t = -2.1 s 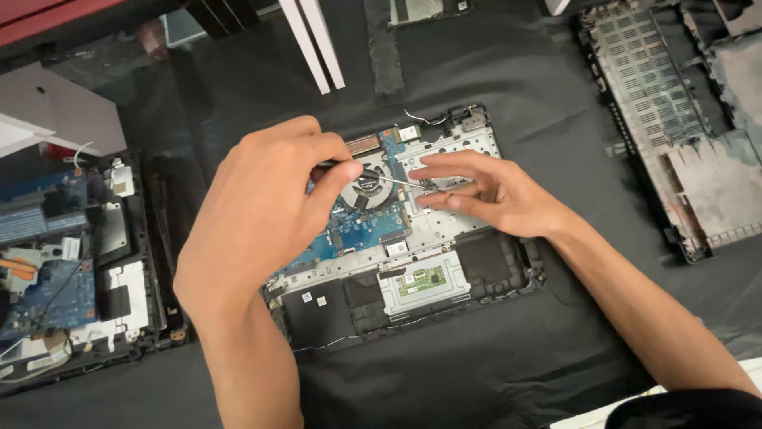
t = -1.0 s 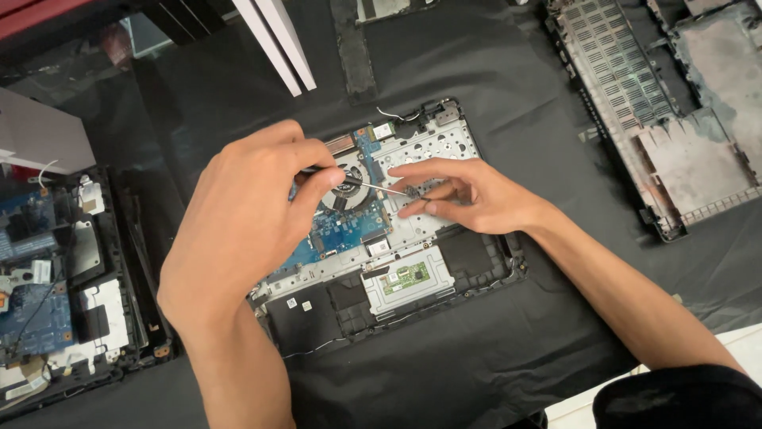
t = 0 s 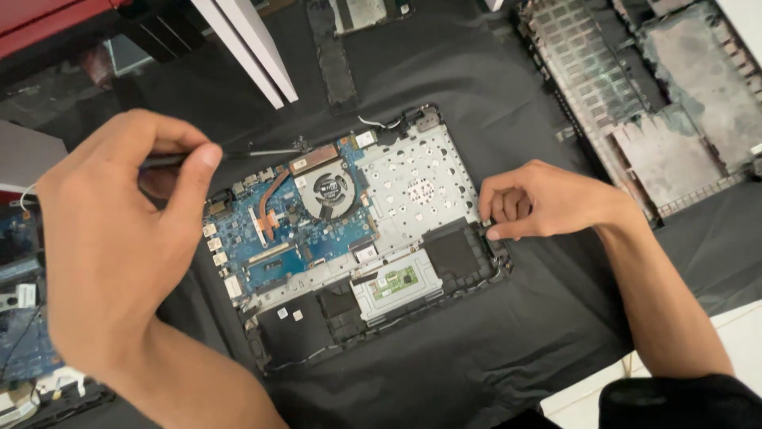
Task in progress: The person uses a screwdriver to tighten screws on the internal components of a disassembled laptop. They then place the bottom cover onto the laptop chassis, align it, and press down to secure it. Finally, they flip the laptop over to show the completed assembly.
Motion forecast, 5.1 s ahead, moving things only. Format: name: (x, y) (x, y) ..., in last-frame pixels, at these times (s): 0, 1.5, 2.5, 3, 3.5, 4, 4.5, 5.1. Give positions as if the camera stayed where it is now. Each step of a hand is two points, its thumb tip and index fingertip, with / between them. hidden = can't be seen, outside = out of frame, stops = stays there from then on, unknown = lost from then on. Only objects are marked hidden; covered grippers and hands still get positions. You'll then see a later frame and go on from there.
black precision screwdriver with blue cap: (220, 156) (289, 133) hidden hidden (218, 172) (157, 253) (90, 252) (75, 255)
left hand: (208, 147)/(191, 143) (290, 118)/(278, 118) (301, 144)/(304, 128) (307, 144)/(296, 131) (209, 173)/(194, 161) (138, 254)/(132, 244) (76, 254)/(69, 251) (53, 264)/(44, 259)
right hand: (492, 237)/(494, 226) (489, 238)/(486, 226) (488, 242)/(483, 231) (489, 243)/(484, 231) (486, 239)/(491, 223) (327, 235)/(309, 205) (270, 163)/(267, 157) (360, 147)/(348, 137)

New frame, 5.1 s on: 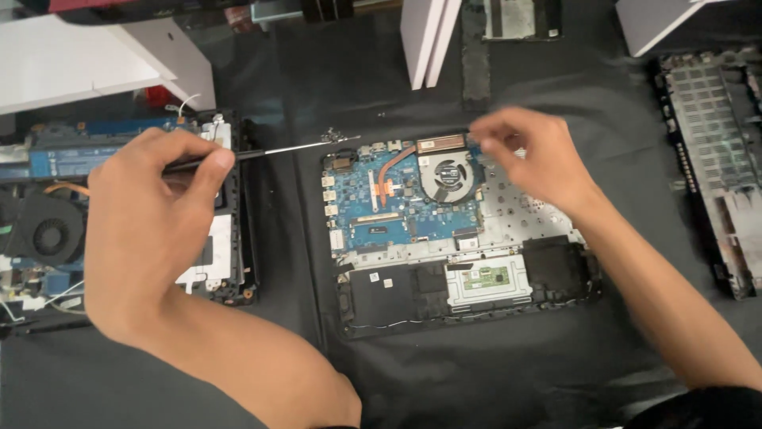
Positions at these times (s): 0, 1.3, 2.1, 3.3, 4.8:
black precision screwdriver with blue cap: (242, 155) (243, 145) (383, 173) stops
left hand: (227, 156)/(215, 150) (233, 129)/(221, 132) (351, 180)/(359, 152) (350, 181)/(349, 163) (344, 179)/(350, 157)
right hand: (484, 140)/(475, 127) (479, 213)/(471, 163) (492, 204)/(486, 176) (507, 209)/(513, 175) (509, 199)/(523, 171)

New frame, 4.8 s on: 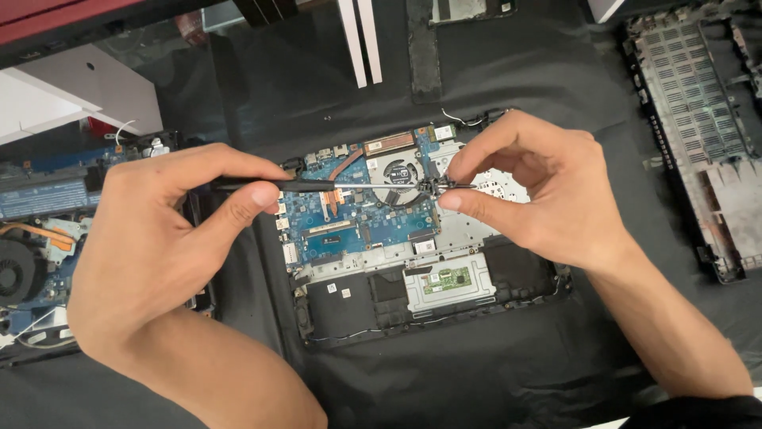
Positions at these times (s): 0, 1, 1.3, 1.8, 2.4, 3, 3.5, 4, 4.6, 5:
black precision screwdriver with blue cap: (319, 186) (315, 179) (319, 179) (327, 178) (334, 175) (272, 176) (295, 173) (285, 144) (282, 169) (282, 170)
left hand: (270, 194)/(275, 171) (271, 193)/(266, 164) (276, 194)/(272, 163) (302, 187)/(295, 164) (313, 183)/(307, 163) (226, 171)/(209, 165) (257, 156)/(249, 158) (232, 122)/(204, 159) (243, 172)/(224, 170) (238, 168)/(223, 167)
right hand: (451, 199)/(461, 168) (451, 212)/(453, 181) (445, 213)/(446, 177) (433, 191)/(432, 173) (443, 179)/(446, 166) (452, 170)/(458, 156) (451, 171)/(459, 158) (448, 135)/(461, 113) (449, 151)/(461, 129) (456, 160)/(465, 130)

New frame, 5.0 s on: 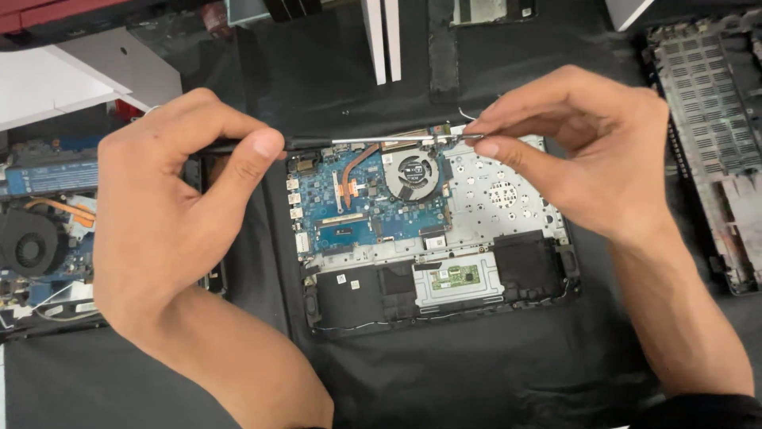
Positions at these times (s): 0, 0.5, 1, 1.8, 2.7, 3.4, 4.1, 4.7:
black precision screwdriver with blue cap: (317, 142) (316, 140) (336, 127) (340, 133) (334, 131) (403, 86) (426, 91) (433, 98)
left hand: (276, 136)/(261, 137) (276, 131)/(256, 131) (296, 124)/(270, 121) (303, 126)/(281, 122) (287, 138)/(275, 111) (393, 58)/(383, 63) (433, 67)/(418, 67) (441, 94)/(431, 84)
right hand: (484, 143)/(496, 113) (487, 140)/(498, 122) (503, 113)/(521, 93) (500, 115)/(519, 96) (488, 138)/(500, 118) (457, 148)/(450, 119) (448, 165)/(445, 147) (443, 164)/(444, 147)

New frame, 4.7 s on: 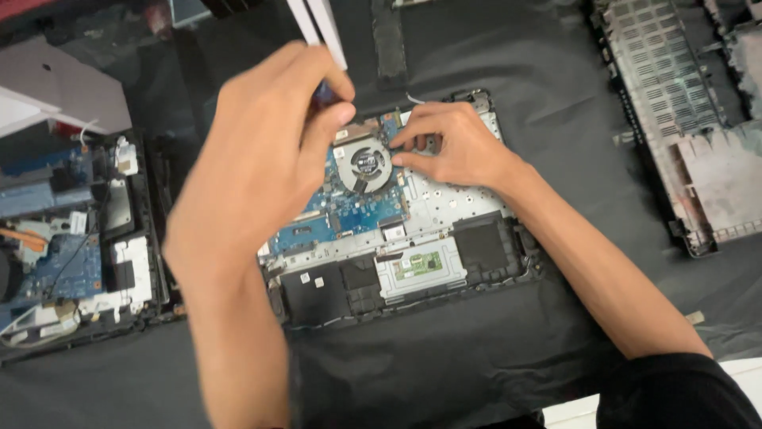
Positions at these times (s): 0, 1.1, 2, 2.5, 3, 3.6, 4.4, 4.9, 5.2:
left hand: (348, 101)/(335, 93) (367, 117)/(373, 98) (365, 129)/(378, 99) (326, 135)/(341, 108) (339, 135)/(344, 99) (357, 122)/(362, 88) (347, 131)/(352, 114) (348, 127)/(350, 116) (358, 137)/(365, 115)
right hand: (396, 161)/(395, 144) (404, 160)/(403, 139) (392, 175)/(401, 144) stops

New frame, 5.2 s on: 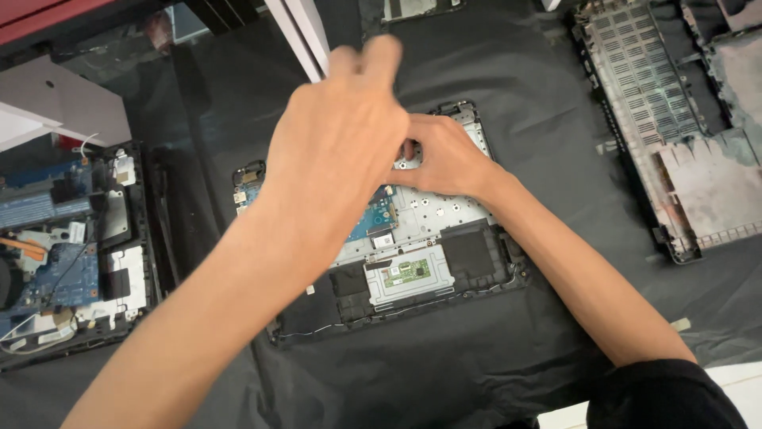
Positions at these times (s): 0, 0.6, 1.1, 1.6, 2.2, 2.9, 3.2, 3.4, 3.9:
black precision screwdriver with blue cap: hidden hidden (207, 206) (207, 300) (221, 262) stops
left hand: (347, 141)/(354, 119) (336, 133)/(346, 118) (201, 217)/(187, 226) (234, 290)/(228, 312) (252, 253)/(240, 248) (270, 241)/(253, 233) (269, 241)/(253, 231) (269, 242)/(254, 231) (288, 245)/(270, 231)
right hand: (379, 181)/(391, 148) (383, 183)/(391, 149) (383, 184)/(377, 147) (384, 187)/(374, 149) (433, 176)/(427, 158) (491, 164)/(502, 139) (498, 164)/(509, 138) (504, 162)/(515, 136) (515, 159)/(526, 136)

